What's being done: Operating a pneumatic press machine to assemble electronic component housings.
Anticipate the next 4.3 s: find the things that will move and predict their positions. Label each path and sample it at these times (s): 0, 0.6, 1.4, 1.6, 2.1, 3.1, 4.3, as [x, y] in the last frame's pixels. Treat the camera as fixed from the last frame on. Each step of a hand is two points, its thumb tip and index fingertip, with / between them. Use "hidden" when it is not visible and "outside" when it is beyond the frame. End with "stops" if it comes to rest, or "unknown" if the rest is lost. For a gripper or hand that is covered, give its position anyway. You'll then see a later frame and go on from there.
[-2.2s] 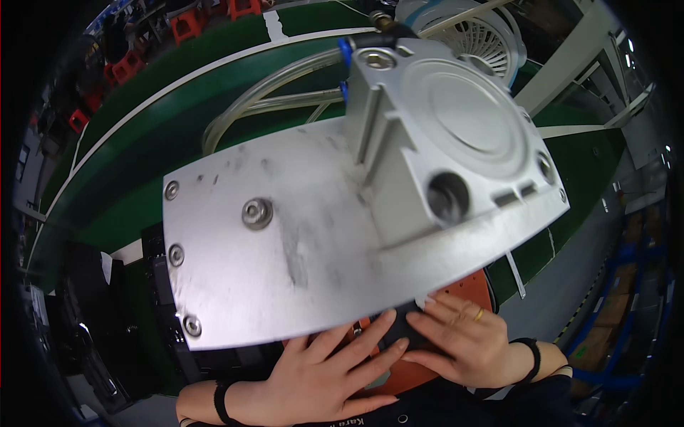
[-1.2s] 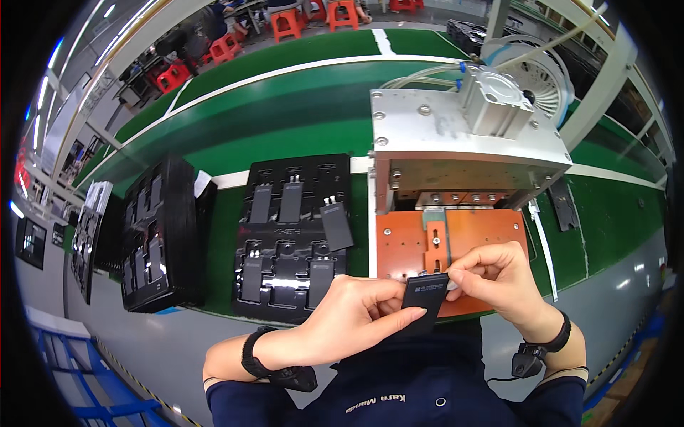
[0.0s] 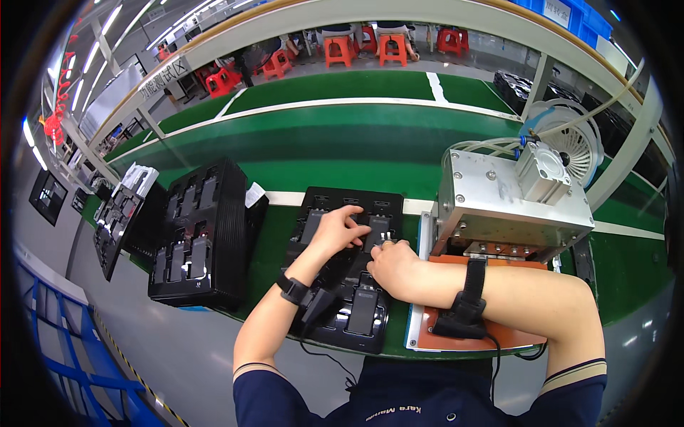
black battery cell with metal tabs: [385, 253] [384, 249] [494, 317] [483, 318] [486, 325] [484, 323] hidden
small white wad: hidden hidden hidden hidden [505, 267] [507, 311] hidden
left hand: [365, 230]/[359, 212] [390, 268]/[365, 260] [459, 376]/[477, 331] [454, 386]/[484, 335] [461, 385]/[483, 342] [459, 388]/[481, 338] [455, 363]/[487, 327]
right hand: [391, 279]/[383, 267] [452, 295]/[435, 268] [507, 310]/[510, 324] [497, 314]/[504, 318] [502, 297]/[502, 279] [488, 351]/[498, 321] [486, 340]/[497, 312]

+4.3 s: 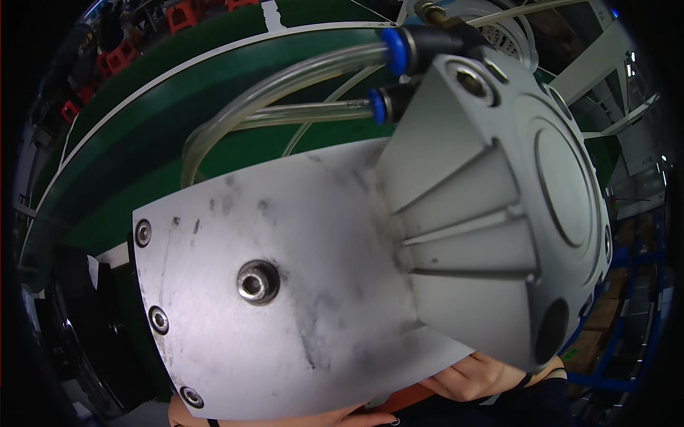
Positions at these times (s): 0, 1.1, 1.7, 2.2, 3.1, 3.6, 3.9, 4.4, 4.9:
black battery cell with metal tabs: hidden [396, 327] [195, 359] [207, 373] stops
black battery cell with metal tabs: [174, 285] [174, 285] [174, 285] [177, 280] [178, 272] [339, 409] [427, 330] [400, 357] [400, 358]
black battery cell with metal tabs: [177, 374] [177, 374] [177, 374] [177, 374] [177, 374] [177, 374] [180, 369] [171, 369] [199, 319]
small white wad: hidden hidden [434, 319] [425, 328] [416, 346] [444, 341] [458, 338] [425, 323] [386, 303]
left hand: [375, 413]/[400, 368] [377, 388]/[372, 366] [203, 368]/[182, 345] [179, 278]/[167, 257] [176, 259]/[165, 254] [287, 422]/[262, 405] [195, 375]/[167, 366] [167, 374]/[158, 370] [188, 323]/[175, 327]
right hand: [407, 372]/[411, 343] [425, 342]/[428, 298] [434, 336]/[443, 303] [426, 337]/[432, 320] [420, 349]/[419, 342] [363, 410]/[378, 406] [442, 325]/[452, 329] [421, 330]/[425, 324] [400, 326]/[387, 317]

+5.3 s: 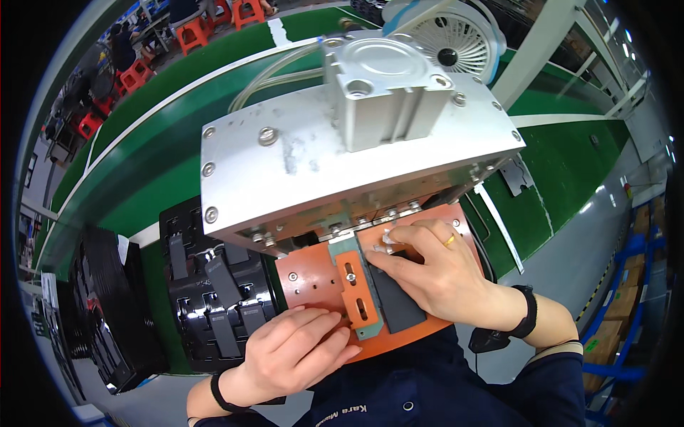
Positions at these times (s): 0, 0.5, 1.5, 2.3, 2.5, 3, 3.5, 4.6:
black battery cell with metal tabs: [395, 296] [389, 271] hidden hidden hidden [389, 265] [391, 299] [206, 245]
small white wad: [389, 237] [413, 264] hidden hidden hidden [413, 234] hidden [419, 291]
left hand: [350, 344]/[339, 330] [387, 378]/[389, 307] [398, 364]/[395, 300] [385, 368]/[395, 302] [383, 366]/[394, 299] [381, 358]/[390, 301] [378, 324]/[367, 313] [245, 275]/[213, 283]
right hand: [401, 271]/[381, 254] [401, 318]/[405, 281] [406, 316]/[407, 276] [411, 317]/[414, 295] [410, 315]/[413, 291] [426, 311]/[413, 252] [410, 318]/[418, 265] [422, 292]/[426, 276]

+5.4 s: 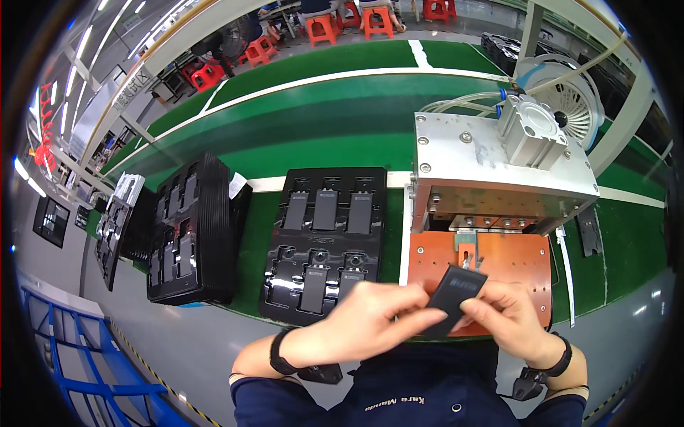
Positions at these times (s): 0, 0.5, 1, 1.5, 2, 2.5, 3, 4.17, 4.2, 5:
black battery cell with metal tabs: [453, 301] [494, 286] [486, 291] [486, 295] [485, 299] [480, 300] [482, 278] hidden hidden hidden
small white wad: [508, 302] [510, 305] [511, 278] [511, 251] [511, 254] [505, 255] [506, 269] hidden hidden hidden
left hand: [425, 303]/[417, 295] [336, 242]/[329, 219] [443, 357]/[464, 308] [457, 368]/[480, 316] [458, 369]/[480, 320] [455, 370]/[478, 317] [459, 361]/[484, 300] [461, 354]/[489, 302] stops
right hand: [468, 305]/[460, 311] [505, 276]/[508, 299] [493, 276]/[492, 263] [502, 275]/[502, 258] [507, 278]/[500, 257] [493, 289]/[494, 261] [485, 312]/[497, 279] [491, 318]/[497, 302] [494, 319]/[498, 303] [490, 312]/[503, 286]

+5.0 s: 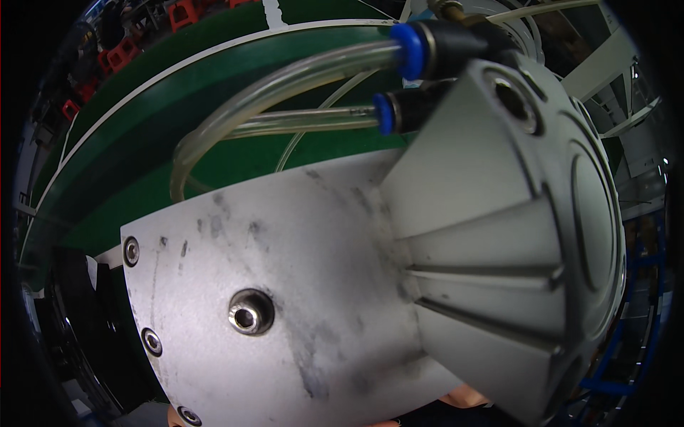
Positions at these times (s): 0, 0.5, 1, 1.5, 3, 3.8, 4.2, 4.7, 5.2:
black battery cell with metal tabs: [209, 291] [209, 291] [209, 291] [209, 291] [209, 291] [209, 291] [204, 270] [66, 287] [71, 268]
black battery cell with metal tabs: [207, 371] [207, 371] [207, 371] [207, 371] [207, 371] [207, 371] [193, 370] [92, 369] [93, 354]
black battery cell with metal tabs: [176, 292] [176, 292] [176, 292] [176, 292] [176, 292] [176, 292] [160, 270] [57, 305] [62, 287]
black battery cell with metal tabs: hidden hidden hidden hidden hidden [186, 356] [153, 363] [84, 379] [85, 363]
black plastic battery tray: [197, 327] [197, 327] [197, 327] [197, 327] [197, 327] [205, 300] [178, 308] [76, 330] [78, 314]
small white wad: hidden hidden hidden hidden [447, 318] [433, 340] stops
left hand: [391, 426]/[409, 372] [392, 425]/[409, 372] outside/[407, 375] [388, 426]/[406, 373] [223, 382]/[216, 373] [180, 373]/[170, 366] [139, 383]/[135, 365] [82, 395]/[82, 386] [81, 372]/[80, 369]

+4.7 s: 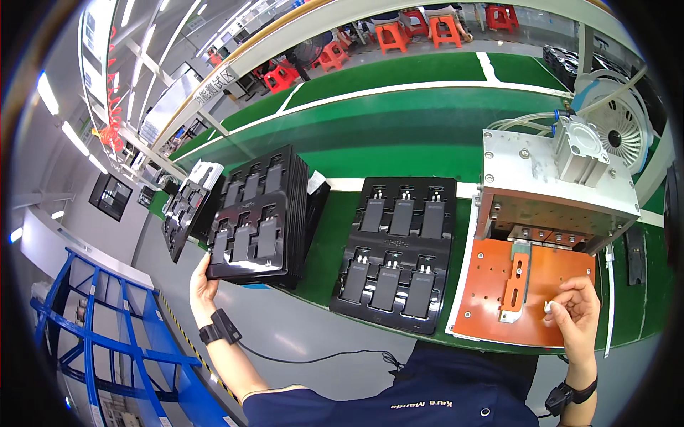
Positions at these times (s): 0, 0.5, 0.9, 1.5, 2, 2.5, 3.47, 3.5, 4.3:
black battery cell with metal tabs: [373, 215] [373, 215] [373, 215] [373, 213] [425, 228] [548, 303] [528, 301] [528, 301] hidden
black battery cell with metal tabs: [433, 220] [433, 220] [433, 220] [433, 220] [433, 220] [433, 220] [418, 253] [419, 252] hidden
small white wad: [548, 306] [550, 308] [547, 310] [541, 314] [501, 293] [529, 295] [570, 296] [572, 294] hidden
left hand: [204, 251]/[211, 248] [215, 244]/[213, 243] [287, 213]/[279, 196] [372, 203]/[359, 195] [419, 247]/[409, 244] [426, 223]/[427, 209] [412, 246]/[400, 245] [410, 236]/[396, 234] outside
right hand: [553, 304]/[563, 289] [554, 306]/[563, 294] [550, 309]/[556, 301] [543, 315]/[547, 312] [508, 330]/[503, 293] [554, 299]/[556, 313] [563, 317]/[569, 304] [565, 315]/[570, 303] [592, 346]/[596, 336]

